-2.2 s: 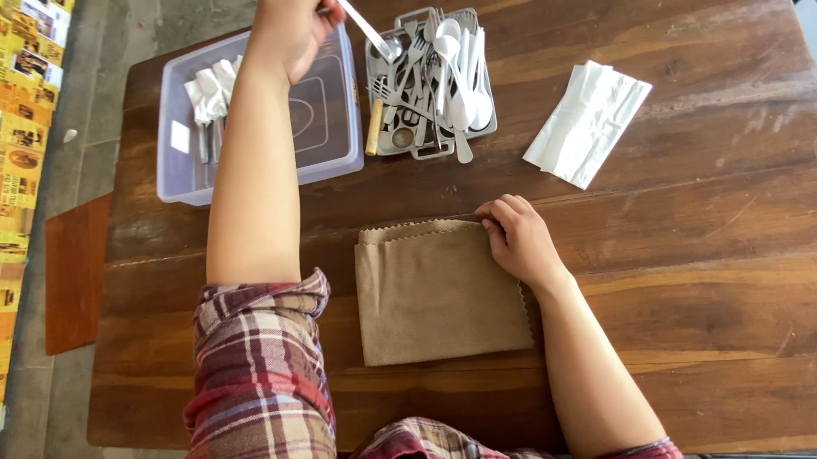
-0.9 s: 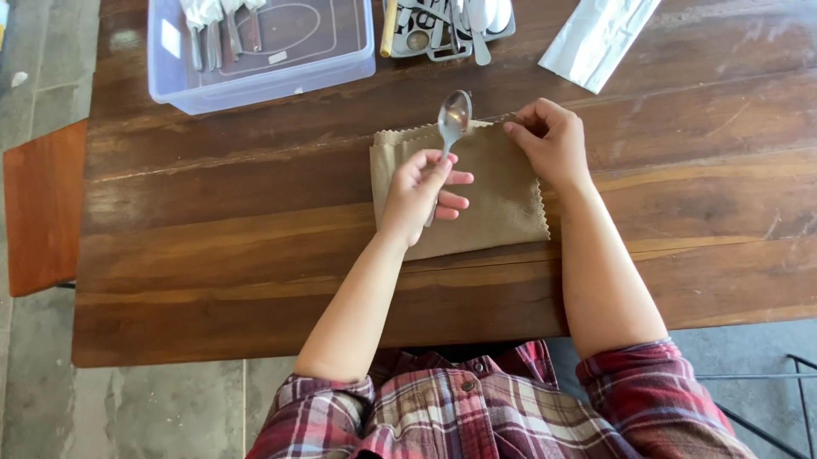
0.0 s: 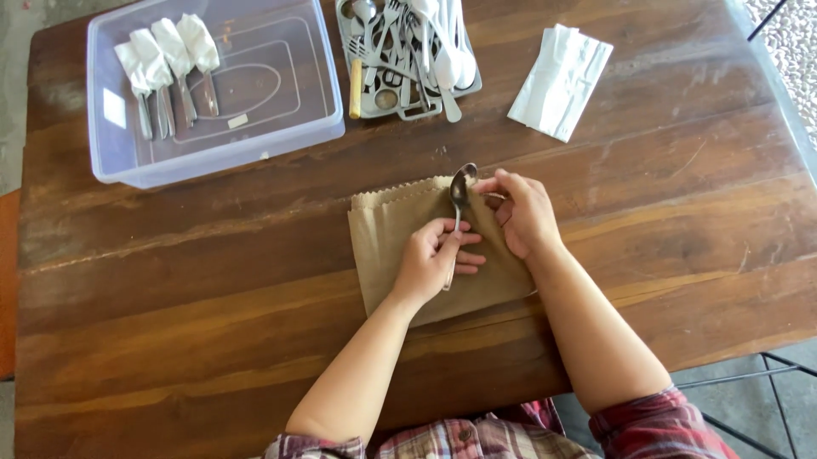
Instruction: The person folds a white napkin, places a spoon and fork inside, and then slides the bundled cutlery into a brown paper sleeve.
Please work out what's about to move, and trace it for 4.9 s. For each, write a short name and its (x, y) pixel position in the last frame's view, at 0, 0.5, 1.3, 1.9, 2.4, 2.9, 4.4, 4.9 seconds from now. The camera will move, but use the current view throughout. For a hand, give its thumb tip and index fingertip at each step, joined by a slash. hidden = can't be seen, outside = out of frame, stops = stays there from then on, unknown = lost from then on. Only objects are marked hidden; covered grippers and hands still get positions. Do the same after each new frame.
left hand: (456, 232)/(466, 225) (467, 234)/(477, 231) (467, 237)/(478, 245) (465, 237)/(477, 246) (467, 238)/(479, 249) (468, 239)/(478, 250) (471, 233)/(458, 219) (463, 237)/(455, 215)
right hand: (492, 173)/(481, 186) (461, 203)/(477, 201) (461, 201)/(468, 198) (460, 202)/(467, 197) (464, 202)/(480, 197) (462, 204)/(472, 192) (462, 208)/(473, 178) (459, 208)/(476, 176)

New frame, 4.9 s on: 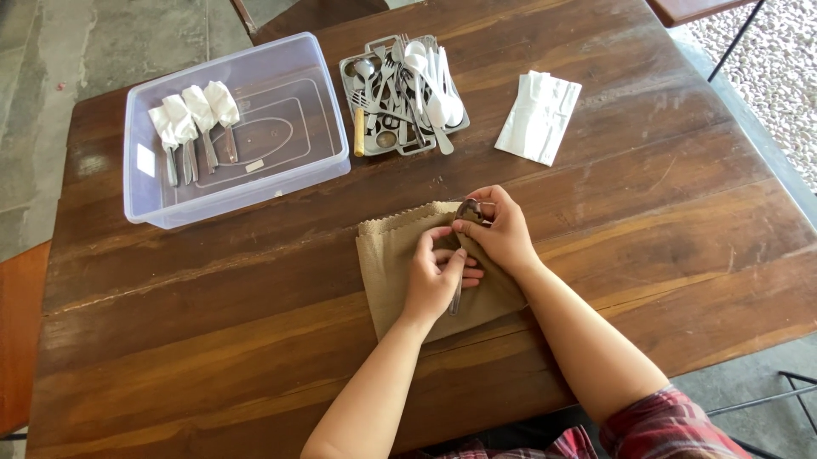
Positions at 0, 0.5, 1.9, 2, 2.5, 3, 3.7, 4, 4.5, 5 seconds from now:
left hand: (462, 252)/(453, 234) (462, 259)/(453, 232) (466, 257)/(463, 250) (466, 256)/(463, 249) (467, 258)/(466, 253) (464, 255)/(462, 250) (462, 252)/(461, 250) (464, 252)/(462, 251) stops
right hand: (456, 227)/(469, 199) (479, 221)/(470, 200) (462, 233)/(468, 212) (462, 234)/(467, 213) (463, 231)/(468, 207) (459, 235)/(464, 208) (461, 230)/(467, 213) (462, 229)/(467, 204) (468, 221)/(478, 198) (464, 227)/(476, 197)

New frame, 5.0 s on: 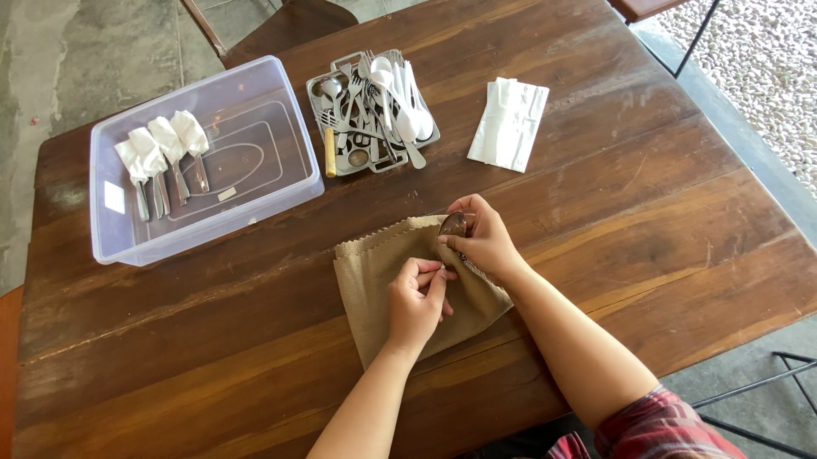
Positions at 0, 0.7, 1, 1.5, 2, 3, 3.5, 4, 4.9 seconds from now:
metal spoon: (446, 260) (440, 266) (432, 268) (432, 266) (434, 265) (439, 266) (430, 263) stops
left hand: (442, 272)/(442, 271) (436, 278)/(437, 270) (427, 280)/(429, 268) (427, 281)/(432, 269) (435, 283)/(435, 271) (438, 278)/(452, 294) (430, 273)/(446, 287) (427, 272)/(445, 286) (432, 272)/(442, 299)
right hand: (440, 241)/(450, 210) (443, 240)/(455, 212) (442, 240)/(457, 214) (440, 245)/(449, 217) (431, 254)/(435, 229) (438, 248)/(447, 224) (450, 240)/(452, 230) (443, 240)/(444, 232) (429, 241)/(429, 247)

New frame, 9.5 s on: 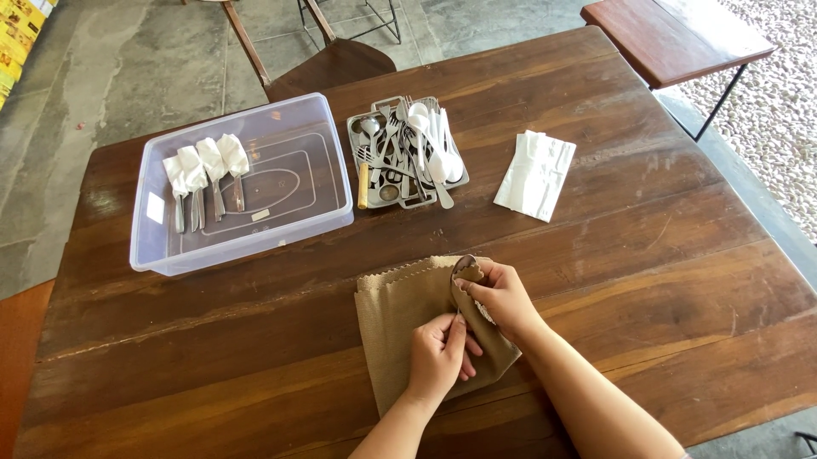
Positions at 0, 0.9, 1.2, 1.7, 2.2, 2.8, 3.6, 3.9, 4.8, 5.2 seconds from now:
right hand: (458, 280)/(467, 290) (454, 281)/(465, 295) (449, 280)/(464, 296) (446, 285)/(451, 288) (448, 287)/(449, 291) (450, 285)/(460, 295) (452, 283)/(468, 294) stops

